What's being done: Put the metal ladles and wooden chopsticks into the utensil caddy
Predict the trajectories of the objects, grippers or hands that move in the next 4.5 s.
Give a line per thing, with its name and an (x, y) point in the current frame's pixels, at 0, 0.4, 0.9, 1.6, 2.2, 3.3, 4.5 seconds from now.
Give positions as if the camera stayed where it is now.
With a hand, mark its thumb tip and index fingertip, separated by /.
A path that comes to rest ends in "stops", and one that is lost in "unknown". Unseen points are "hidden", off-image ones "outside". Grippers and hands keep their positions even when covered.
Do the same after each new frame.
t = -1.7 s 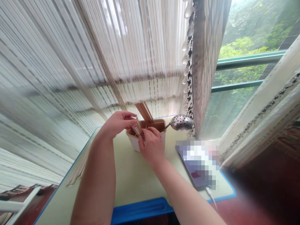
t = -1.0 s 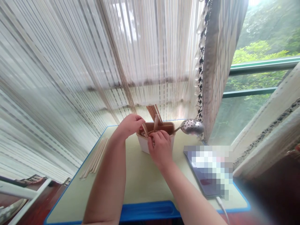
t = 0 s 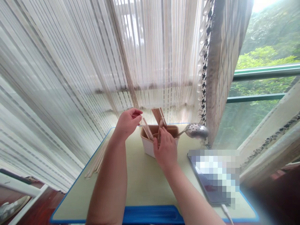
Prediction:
light wooden chopsticks: (148, 130) (147, 131) (149, 132) (149, 132) (150, 132) (153, 134) (148, 130)
left hand: (142, 117)/(143, 115) (144, 119)/(145, 117) (148, 129)/(146, 125) (150, 128)/(149, 124) (148, 124)/(149, 122) (150, 123)/(153, 119) (144, 125)/(136, 118)
right hand: (157, 139)/(160, 128) (153, 140)/(153, 133) (154, 140)/(153, 136) (153, 134)/(153, 134) (153, 130)/(153, 128) (159, 127)/(156, 128) (154, 126)/(152, 123)

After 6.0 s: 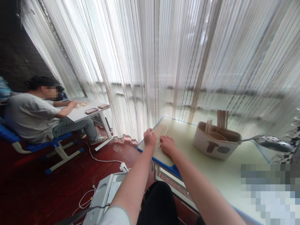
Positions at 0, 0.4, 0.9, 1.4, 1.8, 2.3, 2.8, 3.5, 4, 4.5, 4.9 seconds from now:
light wooden chopsticks: (164, 137) (168, 145) (186, 135) (223, 126) (229, 125) (211, 129) (211, 128) hidden hidden hidden hidden
left hand: (152, 134)/(152, 130) (167, 145)/(166, 150) (185, 148)/(183, 148) (215, 146)/(214, 143) (206, 126)/(202, 120) (212, 129)/(211, 127) (209, 128)/(207, 127) (180, 128)/(176, 123) (156, 134)/(155, 134) (158, 135)/(158, 135) (160, 136)/(158, 135)
right hand: (163, 142)/(161, 142) (170, 145)/(167, 146) (191, 139)/(186, 133) (231, 122)/(225, 121) (233, 120)/(227, 119) (216, 130)/(214, 130) (215, 129)/(213, 129) (202, 127)/(197, 121) (162, 139)/(159, 135) (167, 141)/(164, 138) (168, 140)/(166, 140)

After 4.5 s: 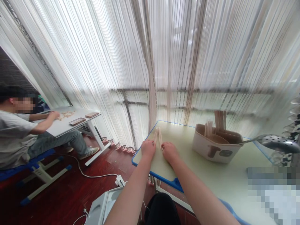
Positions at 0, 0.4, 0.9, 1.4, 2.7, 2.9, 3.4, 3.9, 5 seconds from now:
light wooden chopsticks: (161, 139) (162, 139) (162, 139) (167, 143) (204, 113) (202, 116) (198, 121) (195, 118) (199, 122)
left hand: (154, 142)/(154, 141) (156, 143)/(154, 142) (157, 146)/(155, 144) (161, 140)/(160, 136) (205, 113)/(205, 111) (202, 116)/(202, 116) (198, 121)/(197, 120) (194, 123)/(192, 118) (156, 142)/(154, 140)
right hand: (164, 147)/(161, 145) (165, 146)/(163, 146) (166, 146)/(165, 146) (172, 150)/(172, 150) (211, 98)/(204, 99) (207, 103)/(202, 103) (202, 113)/(199, 114) (199, 112)/(196, 111) (161, 144)/(161, 144)

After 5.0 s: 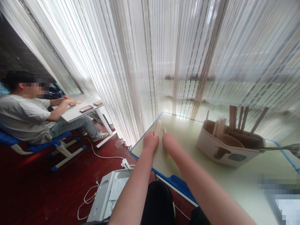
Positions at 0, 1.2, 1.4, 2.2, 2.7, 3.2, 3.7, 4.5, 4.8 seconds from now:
light wooden chopsticks: (165, 136) (183, 145) (185, 144) (200, 135) (213, 100) (214, 106) (210, 111) (208, 116) (207, 118)
left hand: (157, 136)/(155, 134) (182, 131)/(180, 130) (182, 127)/(179, 126) (204, 120)/(200, 115) (221, 101)/(217, 98) (214, 105)/(214, 107) (210, 116)/(211, 117) (166, 139)/(167, 135) (157, 140)/(156, 139)
right hand: (162, 139)/(163, 139) (183, 145)/(179, 145) (186, 144)/(181, 146) (205, 142)/(203, 146) (229, 102)/(227, 112) (232, 84)/(219, 79) (220, 100)/(217, 101) (181, 113)/(177, 111) (160, 132)/(156, 129)

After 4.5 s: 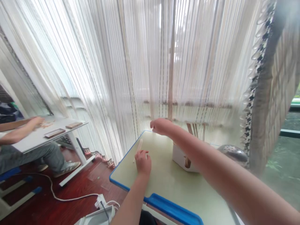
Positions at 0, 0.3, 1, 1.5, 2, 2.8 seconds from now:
light wooden chopsticks: (140, 148) (139, 146) (150, 154) (161, 171) (161, 170) (155, 178)
left hand: (146, 155)/(147, 152) (138, 158)/(138, 157) (137, 157)/(138, 158) (136, 157)/(137, 157) (135, 156)/(135, 155) (133, 156)/(134, 154)
right hand: (155, 130)/(153, 129) (140, 150)/(137, 148) (150, 157)/(149, 158) (160, 169)/(158, 164) (162, 167)/(160, 162) (155, 176)/(152, 173)

